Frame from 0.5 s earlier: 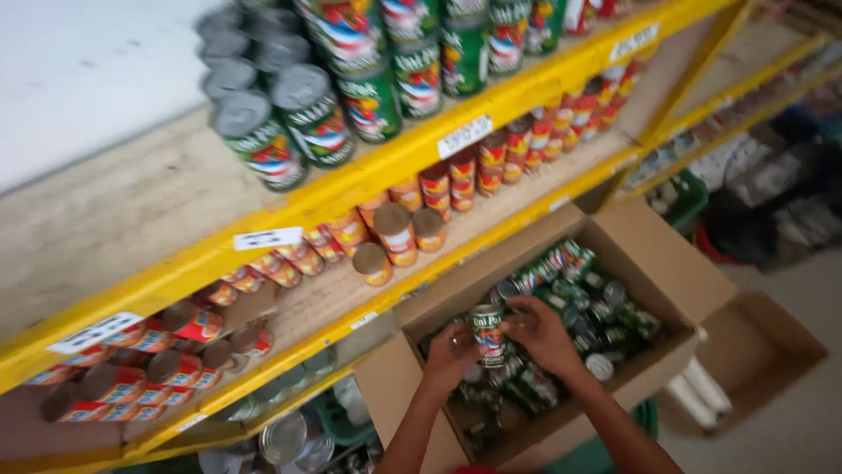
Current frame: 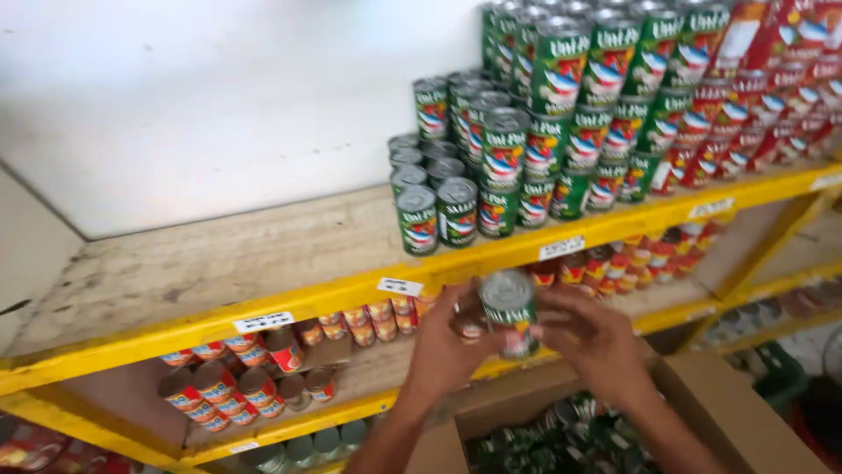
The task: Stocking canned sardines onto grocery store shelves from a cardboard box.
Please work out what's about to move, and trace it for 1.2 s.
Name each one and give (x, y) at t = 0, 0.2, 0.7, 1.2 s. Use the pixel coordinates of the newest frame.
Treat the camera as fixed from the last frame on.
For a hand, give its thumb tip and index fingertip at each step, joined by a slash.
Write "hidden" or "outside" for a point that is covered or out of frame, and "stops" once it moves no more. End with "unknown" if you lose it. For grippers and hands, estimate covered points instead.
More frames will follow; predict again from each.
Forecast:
green Uni-Pak sardine can: (508, 313) (453, 196) (426, 102) (432, 111)
left hand: (509, 335)/(487, 291) (460, 215)/(431, 176) (435, 106)/(409, 88) (447, 119)/(417, 102)
right hand: (542, 332)/(541, 299) (485, 217)/(490, 183) (440, 102)/(429, 108) (450, 92)/(436, 115)

